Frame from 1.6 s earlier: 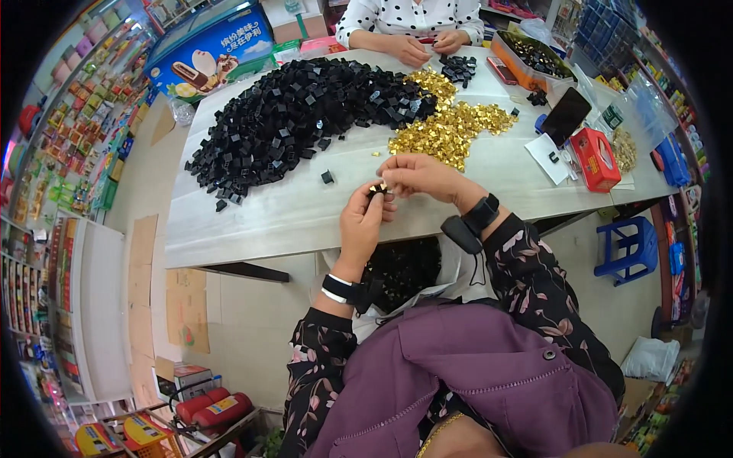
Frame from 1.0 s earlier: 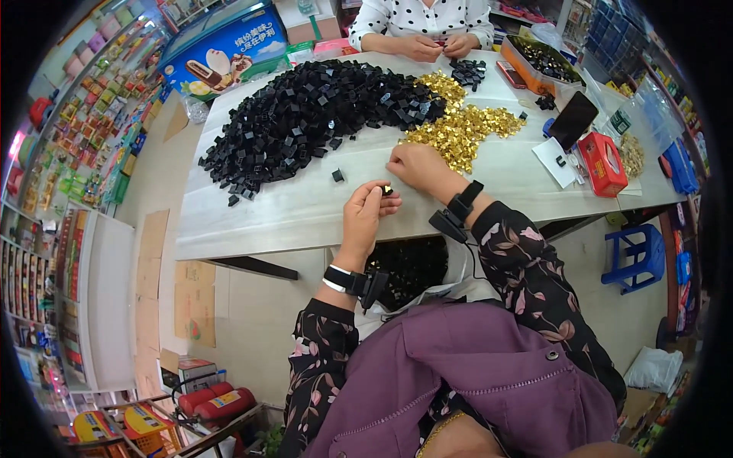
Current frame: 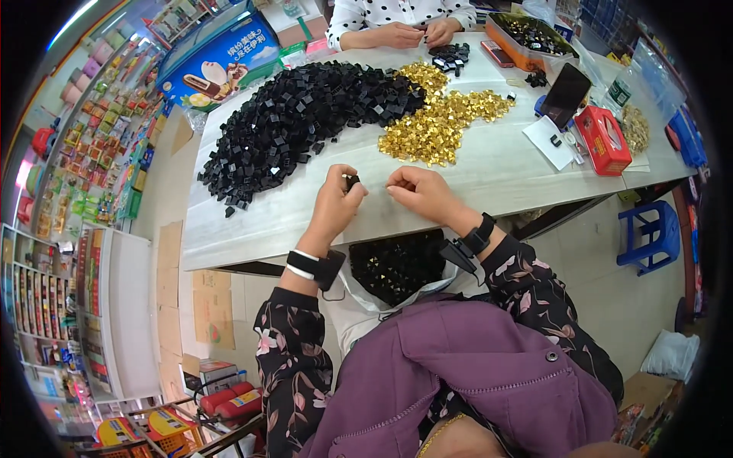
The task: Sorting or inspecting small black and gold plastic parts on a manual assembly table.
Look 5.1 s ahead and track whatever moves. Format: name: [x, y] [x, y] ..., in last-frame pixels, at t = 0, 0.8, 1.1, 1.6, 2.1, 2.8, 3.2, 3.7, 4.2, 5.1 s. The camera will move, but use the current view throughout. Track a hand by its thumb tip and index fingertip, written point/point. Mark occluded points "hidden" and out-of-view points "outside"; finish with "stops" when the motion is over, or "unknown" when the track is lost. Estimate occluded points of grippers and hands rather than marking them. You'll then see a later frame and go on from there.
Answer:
small black plastic part: [352, 181] [380, 201] [379, 201] [383, 206] [380, 208] [369, 199] [375, 195] [380, 198] [387, 203] hidden
small gold metal clip: hidden hidden hidden hidden hidden hidden [417, 159] [390, 188] [394, 200] hidden
left hand: [362, 188]/[356, 180] [389, 207]/[388, 193] [388, 207]/[389, 195] [389, 209]/[390, 198] [387, 213]/[391, 200] [386, 198]/[380, 193] [384, 199]/[381, 188] [388, 202]/[388, 191] [392, 208]/[396, 195] [321, 148]/[310, 149]

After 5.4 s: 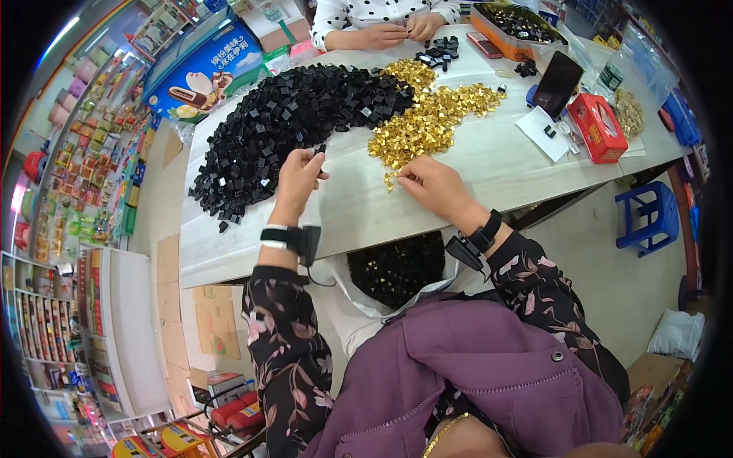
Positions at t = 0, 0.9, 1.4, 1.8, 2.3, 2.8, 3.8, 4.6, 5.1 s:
small black plastic part: [320, 150] [383, 198] [391, 204] [386, 203] [372, 197] [379, 194] [386, 203] [385, 227] hidden
small gold metal clip: hidden hidden hidden hidden [396, 172] [398, 181] [389, 199] hidden hidden
left hand: [324, 159]/[317, 161] [390, 203]/[389, 190] [395, 210]/[397, 197] [391, 209]/[392, 195] [385, 200]/[379, 186] [386, 202]/[380, 186] [390, 208]/[393, 193] [373, 220]/[384, 215] [354, 217]/[350, 201]
right hand: [403, 181]/[405, 178] [398, 190]/[394, 187] [401, 199]/[405, 202] [396, 196]/[401, 201] [407, 177]/[406, 169] [405, 180]/[408, 177] [396, 197]/[401, 199] [391, 184]/[397, 178] [394, 186]/[401, 183]

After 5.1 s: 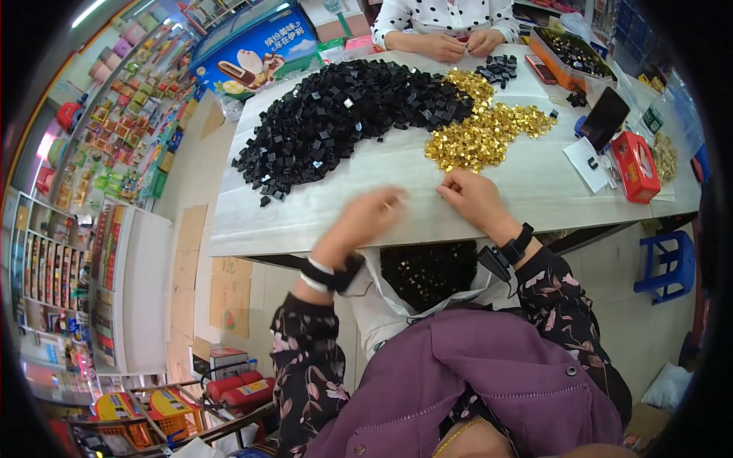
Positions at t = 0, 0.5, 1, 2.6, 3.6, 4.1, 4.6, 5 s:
small black plastic part: hidden hidden [415, 198] [403, 197] [422, 206] [426, 209] hidden hidden
left hand: [400, 214]/[398, 198] [340, 167]/[326, 162] [423, 203]/[416, 197] [414, 196]/[410, 184] [428, 211]/[428, 198] [429, 211]/[431, 199] [368, 165]/[370, 164] [347, 158]/[345, 152]
right hand: [443, 190]/[449, 189] [440, 191]/[445, 188] [446, 188]/[444, 183] [442, 178]/[446, 182] [434, 199]/[432, 197] [434, 201]/[440, 207] [450, 186]/[455, 178] [449, 189]/[453, 186]

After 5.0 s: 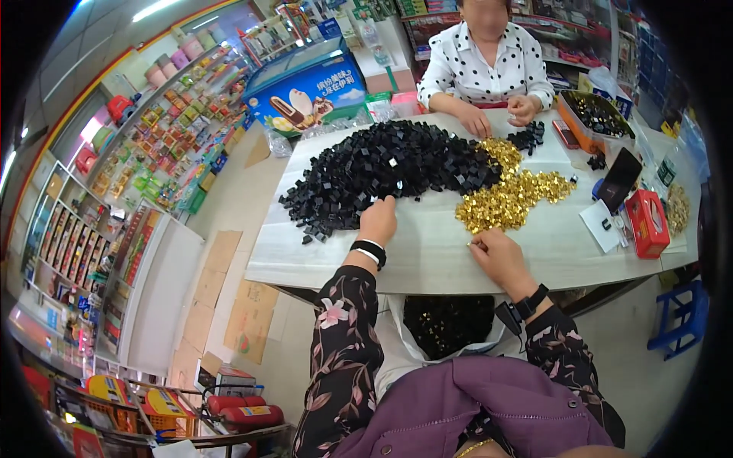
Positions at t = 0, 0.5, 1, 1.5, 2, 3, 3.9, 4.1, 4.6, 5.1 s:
small black plastic part: hidden hidden [417, 223] [460, 248] [465, 253] [460, 254] [446, 245] [449, 241] [457, 249] [461, 254]
left hand: [388, 209]/[387, 204] [382, 224]/[381, 214] [420, 230]/[417, 223] [459, 246]/[462, 243] [466, 253]/[470, 241] [462, 258]/[469, 247] [453, 247]/[452, 234] [454, 248]/[454, 231] [459, 254]/[464, 243] [464, 258]/[468, 249]
right hand: [475, 247]/[479, 244] [470, 250]/[471, 250] [474, 247]/[476, 245] [473, 251]/[474, 252] [475, 247]/[476, 254] [469, 251]/[472, 262] [501, 235]/[506, 234] [501, 234]/[505, 235] [469, 244]/[469, 247] [470, 250]/[473, 257]

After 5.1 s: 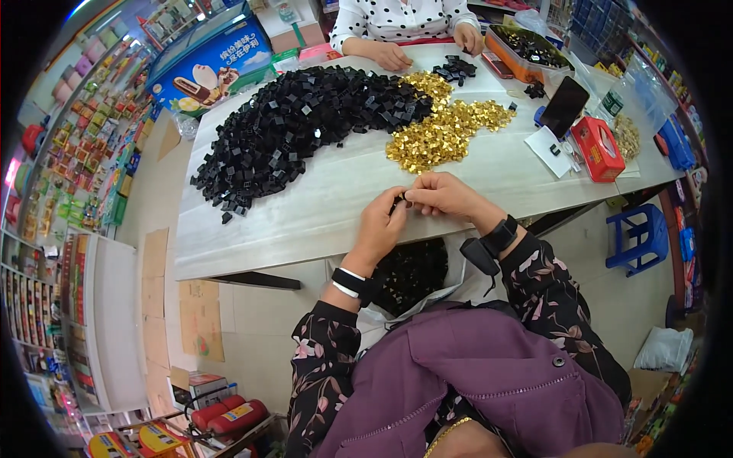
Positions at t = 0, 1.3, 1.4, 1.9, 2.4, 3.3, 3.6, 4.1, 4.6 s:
small black plastic part: hidden [285, 159] [310, 160] [397, 191] [404, 198] [375, 187] [376, 190] [397, 190] [396, 198]
left hand: [404, 203]/[407, 192] [297, 161]/[294, 155] [314, 166]/[313, 158] [402, 196]/[404, 185] [408, 204]/[409, 192] [385, 189]/[382, 178] [390, 190]/[383, 180] [402, 199]/[400, 185] [403, 201]/[403, 187]
right hand: [410, 194]/[414, 200] [428, 166]/[432, 167] [435, 166]/[438, 166] [430, 179]/[433, 176] [418, 193]/[415, 192] [419, 180]/[424, 176] [422, 183]/[427, 178] [416, 181]/[416, 178] [415, 196]/[412, 189]

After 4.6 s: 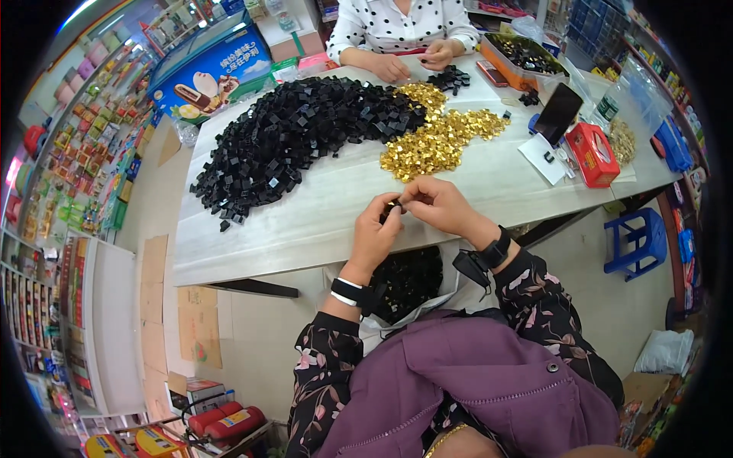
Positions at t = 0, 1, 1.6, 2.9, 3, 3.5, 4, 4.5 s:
small black plastic part: [392, 206] [403, 210] [403, 211] [390, 206] [391, 207] [395, 208] [401, 214] [405, 214]
right hand: [411, 205]/[408, 198] [413, 205]/[416, 209] [409, 205]/[414, 211] [413, 197]/[412, 202] [413, 195]/[411, 201] [408, 200]/[410, 205] [412, 207]/[415, 212] [413, 207]/[416, 214]

